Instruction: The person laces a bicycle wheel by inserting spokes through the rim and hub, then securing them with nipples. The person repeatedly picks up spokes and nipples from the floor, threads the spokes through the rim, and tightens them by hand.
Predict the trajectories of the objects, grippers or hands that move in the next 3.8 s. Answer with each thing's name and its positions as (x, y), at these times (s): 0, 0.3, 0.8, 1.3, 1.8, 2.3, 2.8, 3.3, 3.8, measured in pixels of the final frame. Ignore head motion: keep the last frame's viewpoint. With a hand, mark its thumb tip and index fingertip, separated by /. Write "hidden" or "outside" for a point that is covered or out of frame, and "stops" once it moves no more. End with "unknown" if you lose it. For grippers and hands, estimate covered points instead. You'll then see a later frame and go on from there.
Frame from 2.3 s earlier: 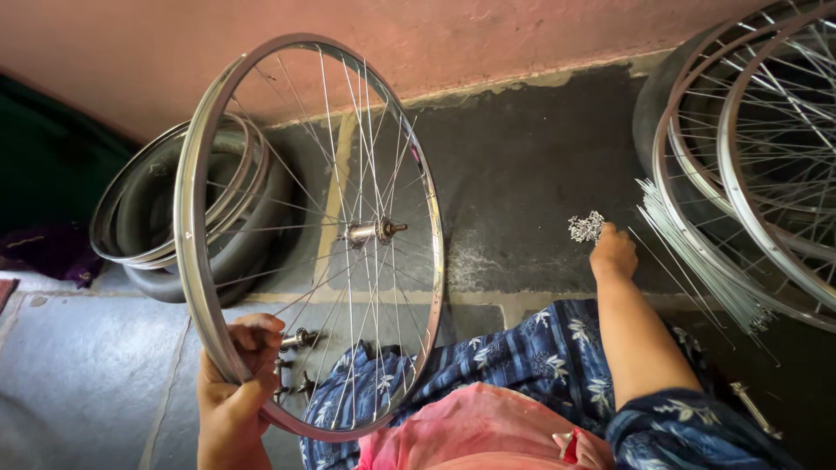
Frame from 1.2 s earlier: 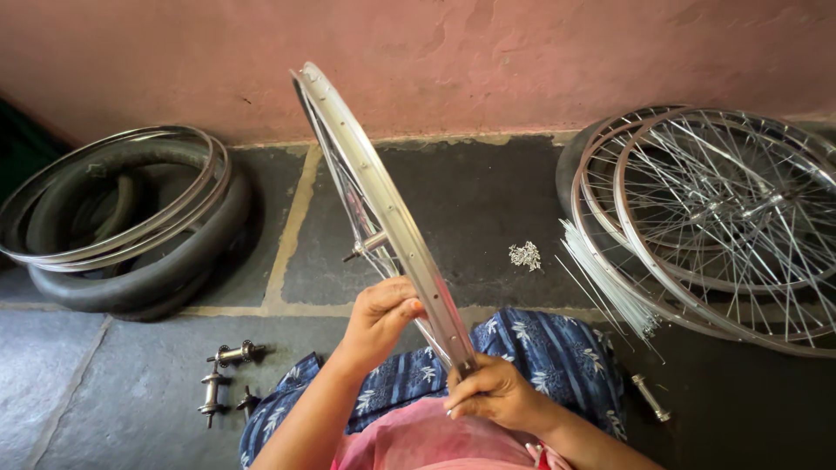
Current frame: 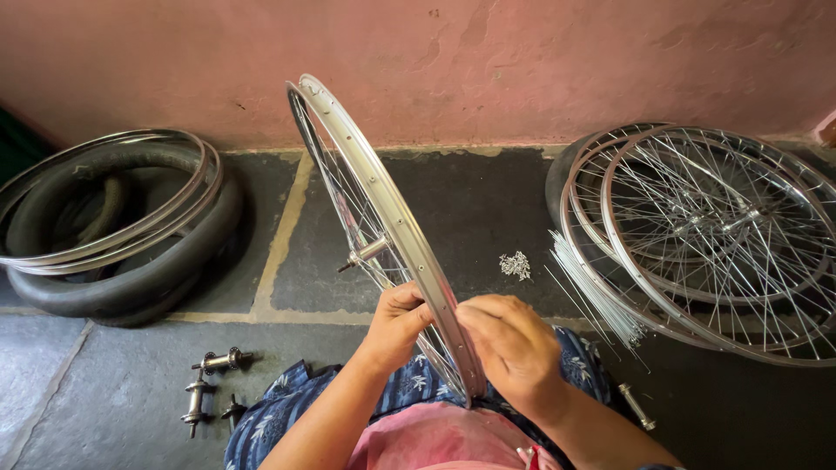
partly laced silver bicycle wheel: (383, 243) (379, 242) (372, 240) (366, 244) (365, 244) (367, 242) (371, 237) (375, 238) (377, 234)
left hand: (437, 308)/(444, 301) (438, 309)/(445, 301) (440, 313)/(448, 307) (448, 323)/(458, 318) (443, 329)/(452, 328) (444, 328)/(454, 326) (449, 325)/(461, 328) (455, 318)/(467, 320) (463, 322)/(475, 319)
right hand: (470, 322)/(466, 310) (458, 321)/(451, 304) (450, 331)/(449, 320) (467, 348)/(460, 330) (486, 354)/(483, 326) (485, 383)/(500, 332) (468, 395)/(487, 342) stops

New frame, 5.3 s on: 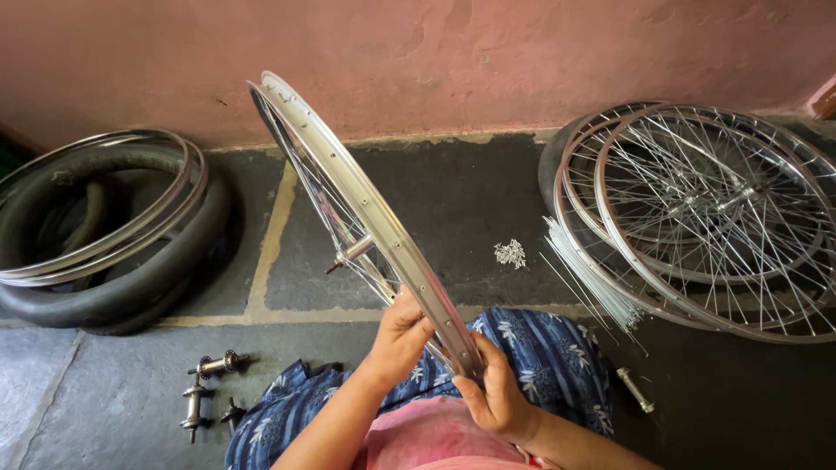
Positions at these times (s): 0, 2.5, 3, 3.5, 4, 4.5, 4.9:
partly laced silver bicycle wheel: (364, 239) (358, 239) (339, 246) (322, 251) (333, 235) (326, 241) (316, 247)
left hand: (442, 316)/(450, 313) (469, 305)/(471, 294) (384, 384)/(382, 332) (282, 348)/(273, 301) (259, 288)/(262, 248) (266, 308)/(267, 265) (268, 313)/(264, 271)
right hand: (460, 380)/(472, 334) (387, 271)/(385, 200) (485, 332)/(487, 301) (443, 322)/(436, 306) (382, 294)/(366, 276) (335, 244)/(323, 230) (334, 243)/(321, 229)

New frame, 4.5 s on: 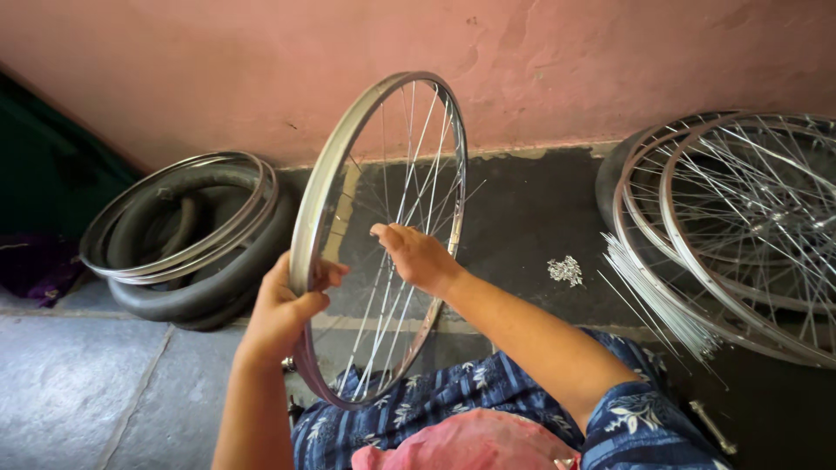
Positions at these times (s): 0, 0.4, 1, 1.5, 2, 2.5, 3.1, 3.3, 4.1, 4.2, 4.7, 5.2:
partly laced silver bicycle wheel: (380, 240) (371, 245) (387, 245) (404, 241) (394, 251) (363, 254) (350, 225) (352, 222) (396, 210) (401, 211) (414, 229) (422, 235)
left hand: (323, 301)/(325, 260) (325, 305)/(323, 266) (335, 326)/(338, 283) (365, 356)/(368, 321) (379, 341)/(341, 292) (345, 377)/(336, 331) (321, 346)/(311, 305) (323, 338)/(312, 297) (443, 270)/(428, 230) (467, 272)/(451, 235) (468, 297)/(474, 296) (478, 298)/(490, 303)
right hand: (388, 246)/(377, 232) (387, 246)/(376, 232) (398, 230)/(400, 232) (385, 232)/(387, 227) (376, 265)/(373, 256) (474, 286)/(473, 272) (565, 283)/(579, 278) (567, 274)/(574, 271) (481, 389)/(479, 377) (470, 397)/(469, 386) (493, 420)/(493, 410) (523, 424)/(521, 416)

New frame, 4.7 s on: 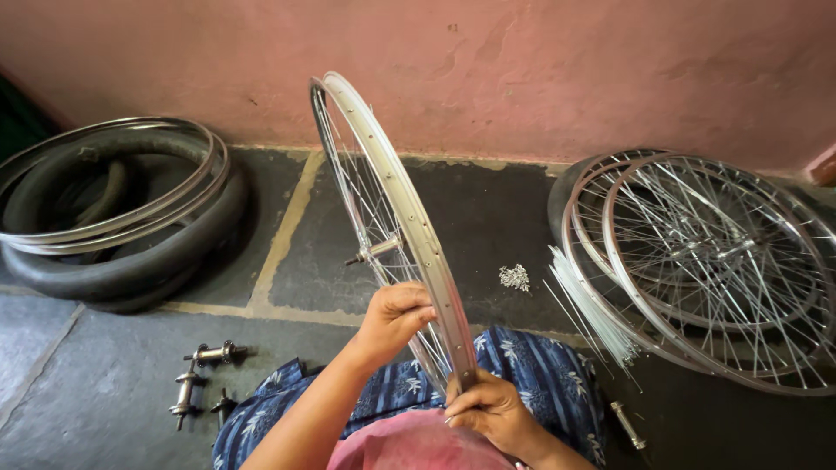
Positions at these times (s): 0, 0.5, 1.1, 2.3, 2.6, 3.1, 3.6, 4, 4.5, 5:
left hand: (439, 311)/(445, 311) (449, 313)/(458, 318) (452, 312)/(460, 309) (457, 304)/(465, 301) (454, 309)/(463, 303) (455, 311)/(467, 311) (453, 316)/(463, 313) (452, 310)/(469, 316) (461, 312)/(465, 309) (423, 288)/(440, 273)
right hand: (451, 426)/(452, 417) (477, 430)/(476, 422) (478, 326)/(474, 311) (475, 315)/(473, 303) (466, 323)/(466, 311) (478, 332)/(472, 315) (470, 372)/(497, 331) (459, 380)/(484, 337) (462, 372)/(487, 332) (428, 370)/(453, 321)

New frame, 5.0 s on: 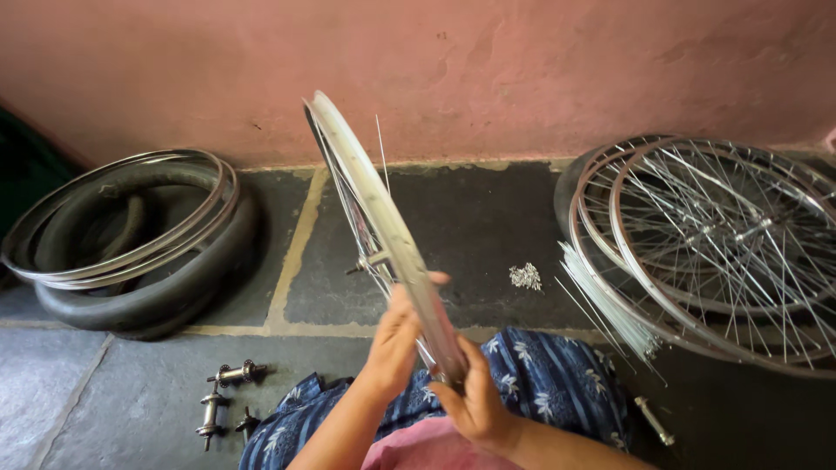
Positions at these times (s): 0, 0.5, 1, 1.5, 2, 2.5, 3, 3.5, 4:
partly laced silver bicycle wheel: (383, 251) (309, 256) (314, 255) (309, 244) (308, 234) (358, 229) (412, 173) (433, 145) (423, 162)
thin silver spoke: hidden (380, 185) (381, 187) (328, 321) (345, 323) (463, 272) (501, 238) stops
left hand: (414, 309)/(433, 290) (267, 382)/(258, 349) (264, 387)/(251, 354) (236, 378)/(229, 344) (206, 368)/(199, 333) (264, 266)/(269, 226) (397, 82)/(394, 83) (430, 59)/(422, 62) (418, 74)/(414, 77)
right hand: (432, 389)/(454, 337) (390, 336)/(381, 318) (371, 197)/(392, 166) (327, 349)/(290, 369) (328, 368)/(291, 382) (450, 272)/(445, 264) (502, 239)/(501, 235) (506, 233)/(506, 229) (497, 237)/(498, 234)

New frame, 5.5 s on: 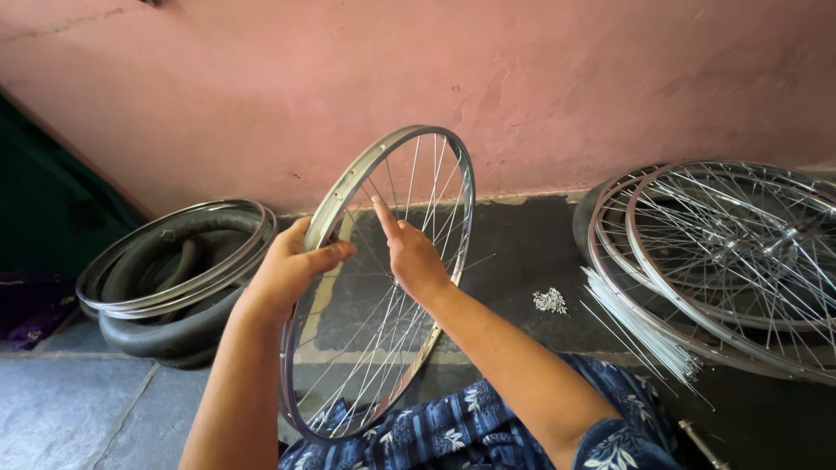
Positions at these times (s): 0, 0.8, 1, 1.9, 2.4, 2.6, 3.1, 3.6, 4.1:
partly laced silver bicycle wheel: (380, 282) (371, 283) (379, 278) (381, 265) (378, 250) (381, 246) (393, 249) (425, 256) (417, 272)
thin silver spoke: (391, 235) (385, 243) (381, 259) (382, 308) (380, 293) (383, 290) hidden hidden hidden
left hand: (341, 250)/(339, 232) (330, 327)/(323, 313) (367, 364)/(340, 339) (363, 379)/(361, 329) (357, 372)/(359, 317) (361, 368)/(361, 315) (391, 357)/(390, 308) (489, 355)/(480, 299) (479, 331)/(484, 331)
right hand: (392, 238)/(380, 203) (377, 227)/(374, 226) (373, 250)/(370, 249) (549, 317)/(548, 310) (558, 310)/(567, 303) (558, 307)/(566, 304) (551, 291)/(551, 286) (494, 435)/(492, 423) (490, 450)/(489, 441)

